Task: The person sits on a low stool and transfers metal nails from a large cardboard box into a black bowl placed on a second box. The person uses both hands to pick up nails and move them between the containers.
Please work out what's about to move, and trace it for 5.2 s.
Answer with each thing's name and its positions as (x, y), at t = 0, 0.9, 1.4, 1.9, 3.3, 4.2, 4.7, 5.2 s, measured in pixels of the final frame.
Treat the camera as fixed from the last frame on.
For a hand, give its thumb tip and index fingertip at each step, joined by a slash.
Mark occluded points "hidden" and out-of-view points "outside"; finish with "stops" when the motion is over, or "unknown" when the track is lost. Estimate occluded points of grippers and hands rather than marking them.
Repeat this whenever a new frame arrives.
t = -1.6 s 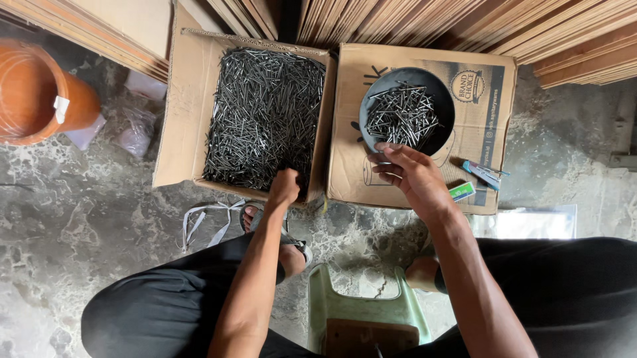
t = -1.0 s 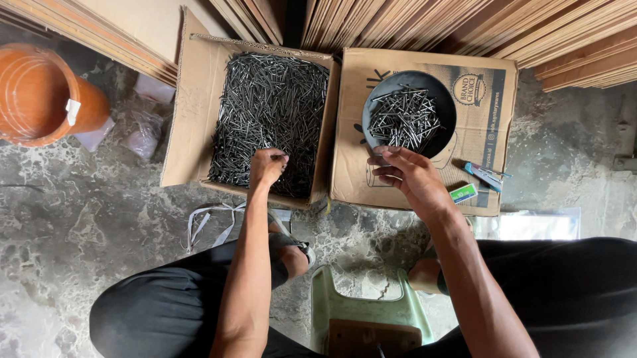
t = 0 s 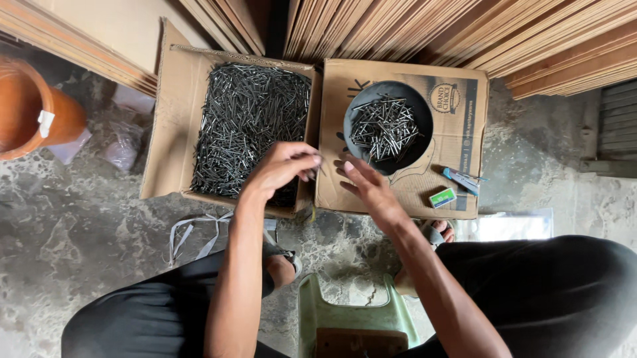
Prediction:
small bunch of metal nails: (318, 165) (352, 160) (345, 139) (341, 165) hidden hidden hidden hidden
small bunch of metal nails: hidden hidden hidden hidden hidden (278, 174) (341, 170) (386, 137)
left hand: (319, 162)/(320, 160) (355, 155)/(349, 140) (344, 140)/(349, 135) (339, 134)/(344, 133) (284, 205)/(284, 199) (283, 175)/(283, 170) (338, 172)/(342, 162) (310, 145)/(307, 125)
right hand: (345, 164)/(342, 155) (363, 163)/(354, 160) (409, 133)/(396, 125) (348, 170)/(342, 173) (363, 159)/(351, 154) (366, 158)/(354, 154) (335, 180)/(332, 186) (394, 143)/(386, 144)

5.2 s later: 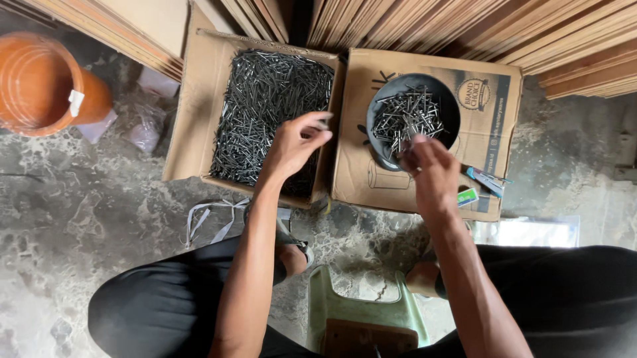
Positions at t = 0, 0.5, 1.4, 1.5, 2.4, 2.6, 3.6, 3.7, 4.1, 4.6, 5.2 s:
small bunch of metal nails: hidden hidden hidden hidden (293, 162) (293, 157) (364, 135) (364, 137) (373, 155) (408, 139) hidden
left hand: (331, 136)/(329, 115) (291, 174)/(292, 156) (293, 168)/(297, 161) (296, 171)/(297, 163) (297, 169)/(294, 169) (297, 163)/(293, 163) (366, 147)/(367, 143) (363, 148)/(367, 143) (365, 167)/(384, 106) (337, 131)/(334, 111) (302, 184)/(305, 169)
right hand: (419, 138)/(409, 139) (387, 150)/(382, 139) (378, 153)/(372, 147) (377, 154)/(371, 147) (380, 154)/(373, 148) (377, 157)/(372, 149) (429, 129)/(410, 134) (427, 131)/(413, 135) (378, 150)/(364, 151) (428, 131)/(410, 133) (394, 143)/(379, 142)

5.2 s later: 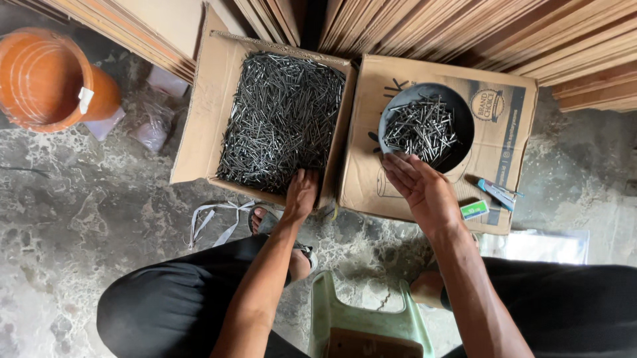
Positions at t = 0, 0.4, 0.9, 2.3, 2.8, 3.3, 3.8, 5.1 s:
small bunch of metal nails: hidden hidden hidden hidden hidden hidden (299, 174) (348, 182)
left hand: (311, 190)/(314, 175) (312, 199)/(310, 190) (309, 167)/(306, 166) (308, 177)/(307, 171) (309, 188)/(315, 174) (304, 194)/(307, 190) (301, 171)/(301, 170) (345, 180)/(348, 182)
right hand: (412, 157)/(395, 154) (413, 155)/(395, 154) (410, 162)/(394, 157) (418, 160)/(415, 151) (396, 168)/(391, 156) (400, 167)/(393, 157) (398, 171)/(391, 160) (378, 180)/(372, 159)

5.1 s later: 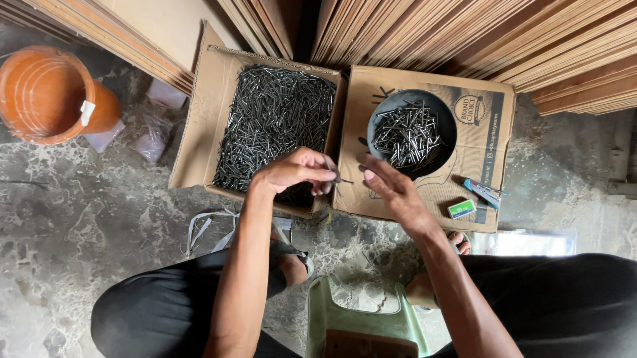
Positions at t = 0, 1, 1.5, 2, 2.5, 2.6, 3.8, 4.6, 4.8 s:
small bunch of metal nails: (337, 180) (376, 154) hidden hidden hidden hidden hidden hidden hidden
small bunch of metal nails: hidden hidden hidden hidden (285, 177) (284, 175) (372, 157) hidden hidden
left hand: (334, 177)/(338, 180) (362, 165)/(366, 147) (291, 180)/(289, 168) (290, 186)/(290, 180) (291, 177)/(290, 174) (289, 176)/(288, 173) (368, 169)/(366, 148) (296, 165)/(295, 161) (293, 184)/(295, 177)
right hand: (363, 174)/(359, 157) (382, 169)/(381, 166) (406, 153)/(422, 145) (377, 165)/(380, 151) (382, 165)/(383, 151) (382, 165)/(383, 152) (369, 160)/(357, 166) (427, 142)/(423, 140) (411, 146)/(411, 138)

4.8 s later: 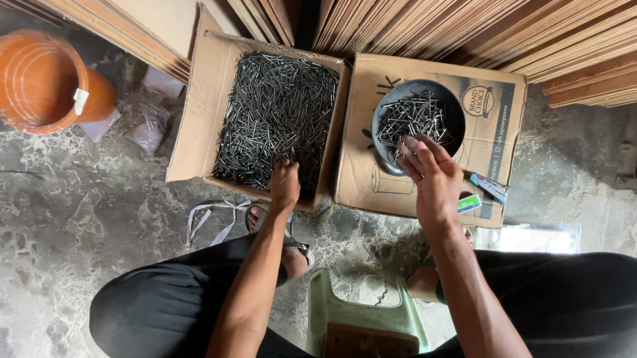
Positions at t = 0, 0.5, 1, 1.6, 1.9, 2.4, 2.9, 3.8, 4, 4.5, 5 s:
small bunch of metal nails: hidden hidden hidden (296, 177) (291, 173) (330, 137) (387, 154) hidden hidden hidden hidden
left hand: (294, 178)/(296, 171) (298, 184)/(299, 169) (300, 195)/(301, 185) (299, 177)/(290, 157) (293, 171)/(292, 167) (326, 137)/(325, 134) (382, 159)/(387, 155) (305, 156)/(303, 151) (304, 172)/(304, 164) (304, 187)/(306, 168) (301, 197)/(304, 188)
right hand: (419, 144)/(418, 134) (407, 145)/(404, 137) (405, 145)/(401, 138) (399, 152)/(393, 142) (398, 154)/(390, 145) (380, 165)/(373, 160) (392, 156)/(387, 150) (433, 146)/(443, 134) (422, 153)/(438, 132) (396, 157)/(402, 135) (398, 156)/(401, 136)

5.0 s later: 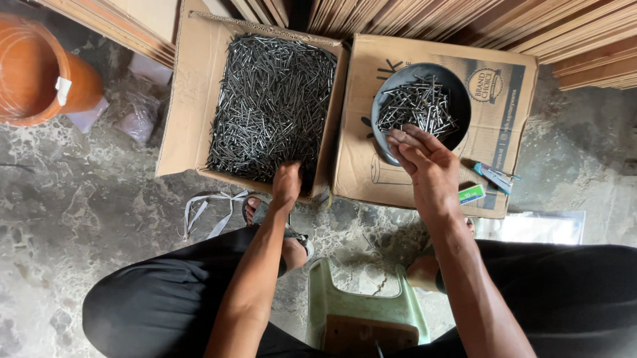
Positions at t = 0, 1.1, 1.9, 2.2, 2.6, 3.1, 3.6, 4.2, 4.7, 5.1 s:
small bunch of metal nails: hidden (359, 133) (381, 148) (376, 152) (377, 154) (424, 125) hidden hidden hidden hidden
left hand: (300, 186)/(302, 177) (349, 142)/(349, 131) (370, 160)/(375, 127) (371, 157)/(374, 130) (375, 156)/(379, 145) (353, 125)/(355, 115) (401, 163)/(423, 151) (298, 184)/(302, 164) (303, 175)/(302, 174) (294, 157)/(294, 154)
right hand: (401, 147)/(404, 126) (376, 153)/(372, 143) (395, 144)/(393, 143) (436, 132)/(418, 140) (379, 153)/(376, 149) (428, 132)/(417, 136) (410, 143)/(387, 147) (424, 127)/(389, 133) (419, 129)/(383, 137) (413, 132)/(379, 140)

